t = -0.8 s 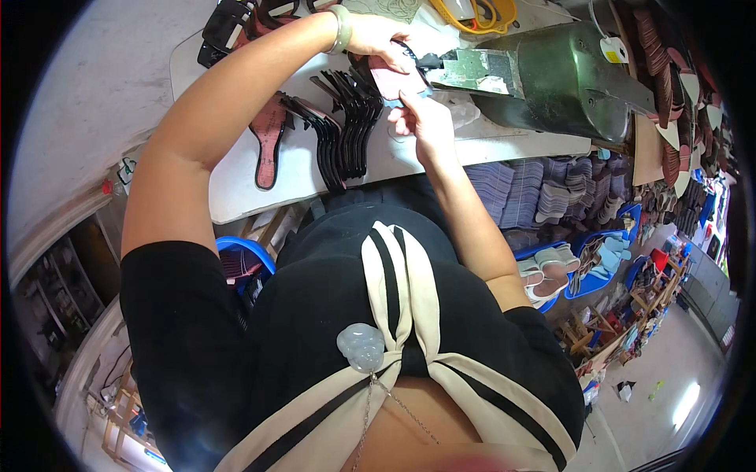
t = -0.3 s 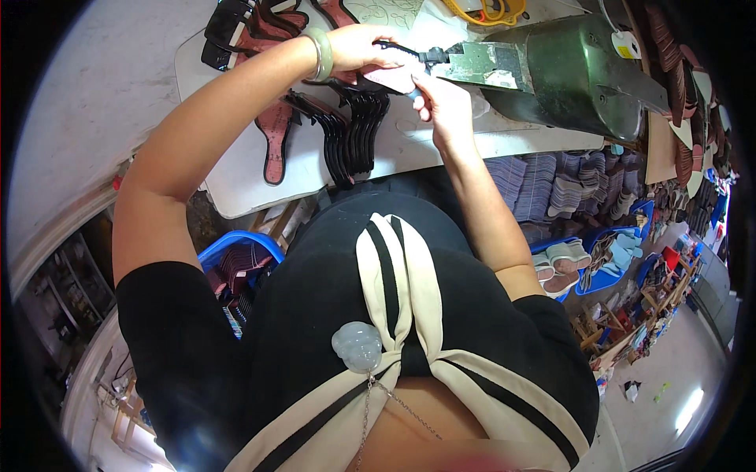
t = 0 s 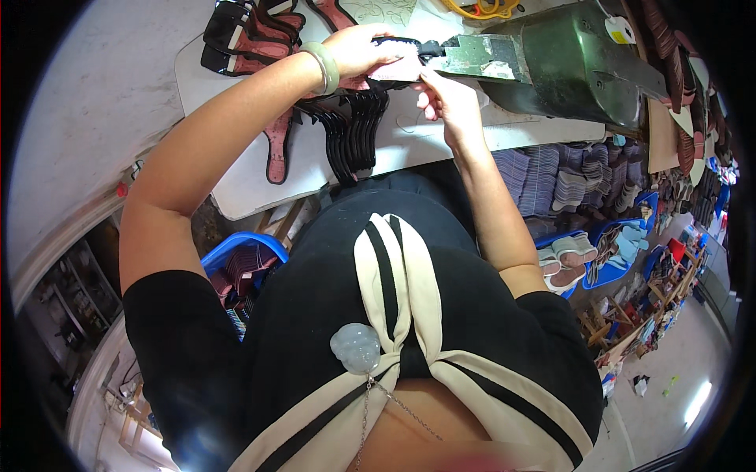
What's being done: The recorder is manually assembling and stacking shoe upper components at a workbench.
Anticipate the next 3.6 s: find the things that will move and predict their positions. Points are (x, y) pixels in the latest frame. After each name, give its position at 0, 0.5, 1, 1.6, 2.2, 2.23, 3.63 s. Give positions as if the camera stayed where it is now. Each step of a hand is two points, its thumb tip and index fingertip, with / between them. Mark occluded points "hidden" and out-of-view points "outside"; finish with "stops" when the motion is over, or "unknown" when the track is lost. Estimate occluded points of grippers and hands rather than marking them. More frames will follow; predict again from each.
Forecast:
pink insole piece with black edge binding: (385, 68) (380, 84) (402, 96) (309, 66) hidden hidden (334, 127)
pink insole piece with rounded grey-edged toe: (279, 139) (279, 139) (279, 139) (251, 133) (251, 157) (252, 157) hidden
left hand: (403, 55)/(405, 48) (395, 56)/(384, 38) (400, 57)/(371, 48) (268, 112)/(259, 110) (303, 174)/(283, 165) (314, 178)/(294, 165) (312, 112)/(335, 106)
right hand: (425, 78)/(416, 85) (412, 97)/(399, 96) (400, 135)/(395, 126) (341, 106)/(334, 74) (282, 143)/(284, 136) (282, 136)/(281, 133) (400, 121)/(394, 96)

